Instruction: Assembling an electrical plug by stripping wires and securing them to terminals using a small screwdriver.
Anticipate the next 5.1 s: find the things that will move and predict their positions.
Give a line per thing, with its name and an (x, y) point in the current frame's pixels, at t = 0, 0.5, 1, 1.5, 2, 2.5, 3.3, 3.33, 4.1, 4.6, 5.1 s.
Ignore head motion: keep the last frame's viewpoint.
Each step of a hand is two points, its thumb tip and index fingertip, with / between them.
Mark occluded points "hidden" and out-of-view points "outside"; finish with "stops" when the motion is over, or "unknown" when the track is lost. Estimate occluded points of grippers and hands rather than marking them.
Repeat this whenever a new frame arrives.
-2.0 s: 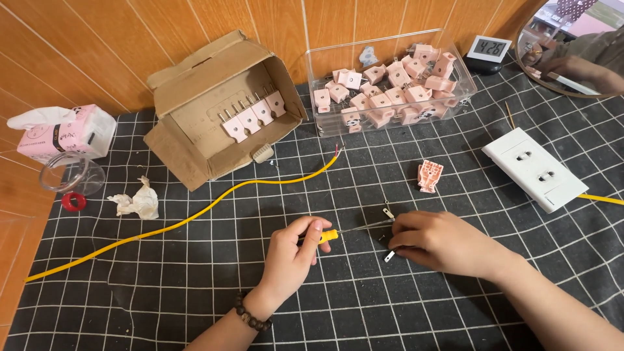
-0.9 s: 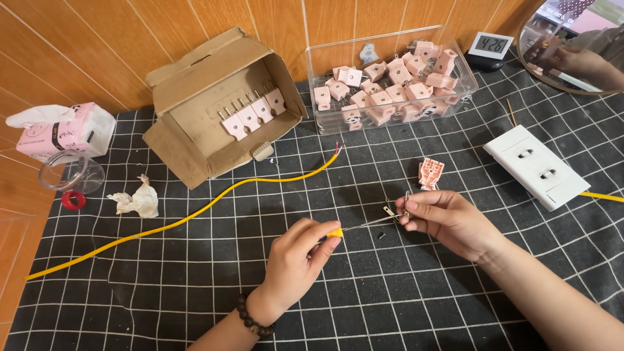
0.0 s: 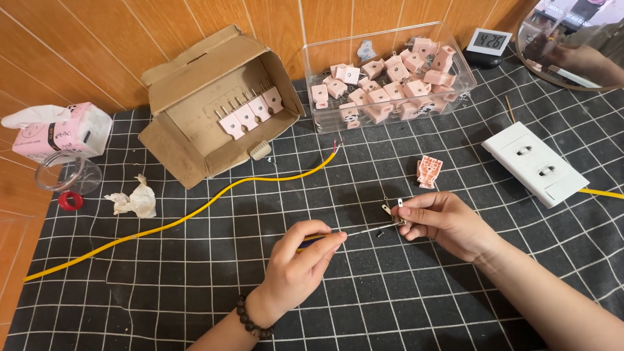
left hand: (336, 240)/(342, 234) (330, 241)/(344, 237) (327, 243)/(347, 241) (328, 235)/(340, 230) (332, 239)/(337, 227) (334, 241)/(339, 226) (327, 240)/(338, 230) (328, 240)/(339, 230) (330, 238)/(336, 217) (323, 228)/(333, 226) (320, 225)/(334, 233)

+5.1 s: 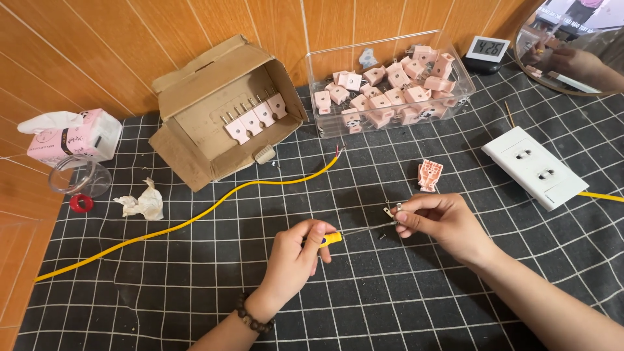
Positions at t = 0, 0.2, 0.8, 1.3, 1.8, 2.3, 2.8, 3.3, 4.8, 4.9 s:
yellow and blue screwdriver: (336, 236) (336, 232) (337, 235) (336, 237) (312, 210) (315, 216) stops
metal plug prong: (398, 213) (398, 213) (398, 211) (396, 213) (404, 205) (399, 208) (398, 210) (397, 213) (395, 227) (394, 229)
yellow cable with stripped end: (191, 221) (191, 221) (191, 221) (191, 221) (191, 221) (191, 221) (191, 221) (198, 231) (199, 254) (199, 255)
left hand: (321, 226)/(336, 234) (333, 239)/(337, 224) (327, 228)/(338, 232) (322, 225)/(335, 233) (312, 215)/(312, 204) (314, 214)/(300, 196) (319, 217)/(303, 196) (323, 222)/(313, 200) (355, 256)/(381, 248) (354, 256)/(381, 249)
right hand: (400, 220)/(394, 215) (401, 218)/(394, 213) (400, 217)/(394, 212) (398, 219)/(392, 214) (403, 207)/(398, 202) (396, 209)/(391, 205) (396, 212)/(390, 208) (395, 216)/(388, 209) (399, 228)/(391, 227) (397, 230)/(388, 230)

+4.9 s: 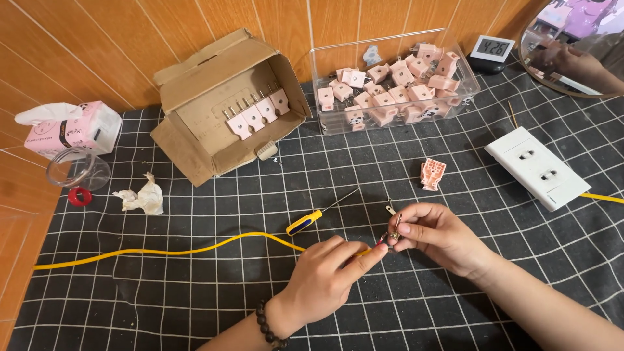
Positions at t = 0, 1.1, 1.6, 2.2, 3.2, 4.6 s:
yellow and blue screwdriver: (317, 214) (317, 214) (316, 214) (331, 225) (336, 234) (331, 236)
metal plug prong: (397, 227) (386, 244) (385, 248) (392, 216) stops
left hand: (357, 254)/(385, 247) (360, 265)/(390, 263) (308, 226)/(315, 202) (326, 232)/(331, 220) (327, 244)/(329, 253) (323, 233)/(325, 231)
right hand: (400, 229)/(391, 228) (389, 243)/(382, 243) (385, 250)/(382, 247) (397, 218)/(393, 215) stops

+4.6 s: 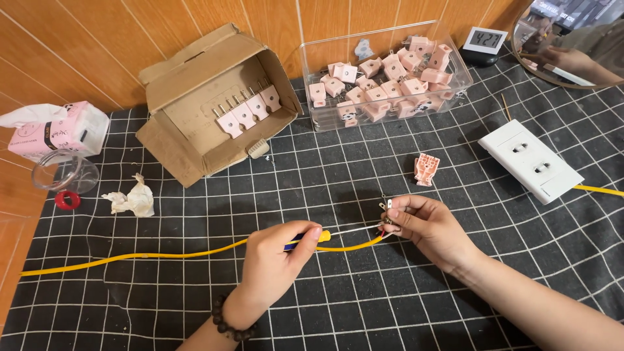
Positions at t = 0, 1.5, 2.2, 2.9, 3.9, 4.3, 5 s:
yellow and blue screwdriver: (325, 235) (333, 237) (331, 235) (342, 261) (339, 260) stops
metal plug prong: (389, 212) (388, 212) (388, 213) (387, 213) (382, 201) (382, 201) (377, 196)
left hand: (317, 232)/(319, 230) (334, 250)/(343, 227) (323, 240)/(331, 229) (346, 257)/(340, 247) (337, 245)/(334, 248) stops
right hand: (393, 215)/(389, 209) (393, 214)/(390, 209) (392, 216)/(389, 211) (391, 215)/(386, 211) (388, 216)/(386, 214) (397, 210)/(392, 204) (402, 205)/(395, 207)

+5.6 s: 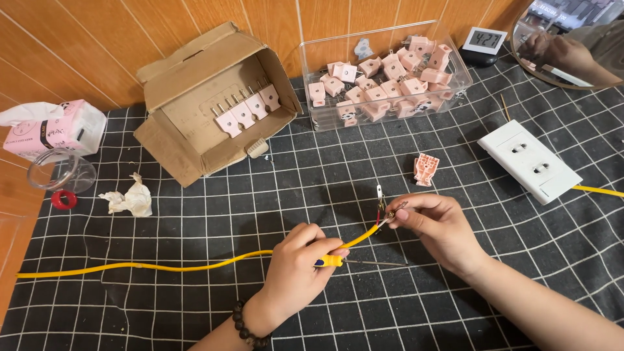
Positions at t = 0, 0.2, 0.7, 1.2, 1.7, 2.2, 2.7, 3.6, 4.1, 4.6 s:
yellow and blue screwdriver: (336, 260) (337, 260) (336, 262) (328, 229) (320, 232) (319, 230) (319, 231) (323, 233) (324, 238) (331, 246)
metal plug prong: (379, 197) (378, 197) (378, 199) (376, 202) (375, 205) stops
metal plug prong: (396, 210) (396, 209) (393, 209) (389, 212) (387, 217) (384, 219) stops
yellow cable with stripped end: (194, 268) (194, 267) (194, 261) (194, 257) stops
left hand: (344, 250)/(341, 249) (343, 249)/(341, 248) (345, 246)/(338, 244) (322, 240)/(327, 227) (304, 224)/(317, 231) (305, 217)/(319, 231) (305, 219)/(319, 231) (317, 239)/(319, 221) (323, 243)/(326, 243) (326, 254)/(334, 258)
right hand: (400, 217)/(394, 211) (399, 215)/(391, 212) (396, 213)/(388, 212) (392, 217)/(385, 213) (391, 224)/(384, 218) (389, 225)/(384, 220) (389, 225)/(383, 220) (389, 222)/(384, 218) (388, 223)/(382, 218) (385, 228)/(380, 221)

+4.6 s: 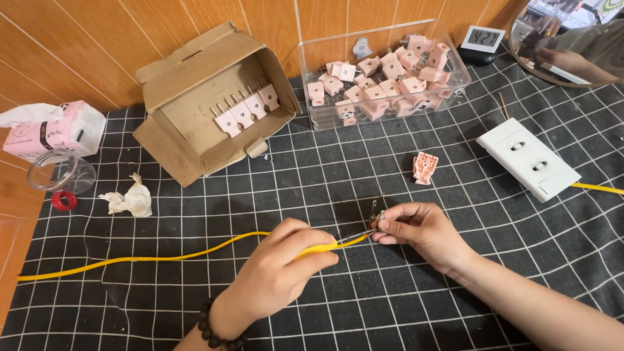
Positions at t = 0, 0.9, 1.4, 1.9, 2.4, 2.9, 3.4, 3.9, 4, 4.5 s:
yellow and blue screwdriver: (329, 245) (324, 236) (323, 231) (298, 210) stops
metal plug prong: (373, 210) (378, 202) (377, 205) (372, 204) (364, 187) (338, 173) (340, 176) (367, 192) (369, 194) (373, 195)
metal plug prong: (380, 220) (384, 213) (382, 215) (380, 211) (372, 190) (346, 173) (347, 176) (375, 193) (377, 195) (381, 197)
pink plug casing half: (425, 167) (425, 167) (425, 167) (425, 167) (425, 167) (419, 166) (394, 181) (394, 193) (395, 193) (395, 205)
left hand: (324, 254)/(332, 258) (322, 241)/(332, 230) (315, 234)/(327, 240) (291, 222)/(303, 218) (329, 238)/(330, 236) (315, 222)/(316, 213) (317, 224)/(317, 215) (334, 243)/(334, 238) (335, 244)/(334, 242) (339, 246)/(336, 245)
right hand: (384, 227)/(379, 220) (387, 219)/(382, 214) (384, 217)/(380, 215) (383, 215)/(378, 214) (390, 213)/(387, 193) (375, 231)/(387, 185) (393, 208)/(390, 176) (390, 206)/(408, 185) (389, 207)/(404, 172) (398, 210)/(396, 205)

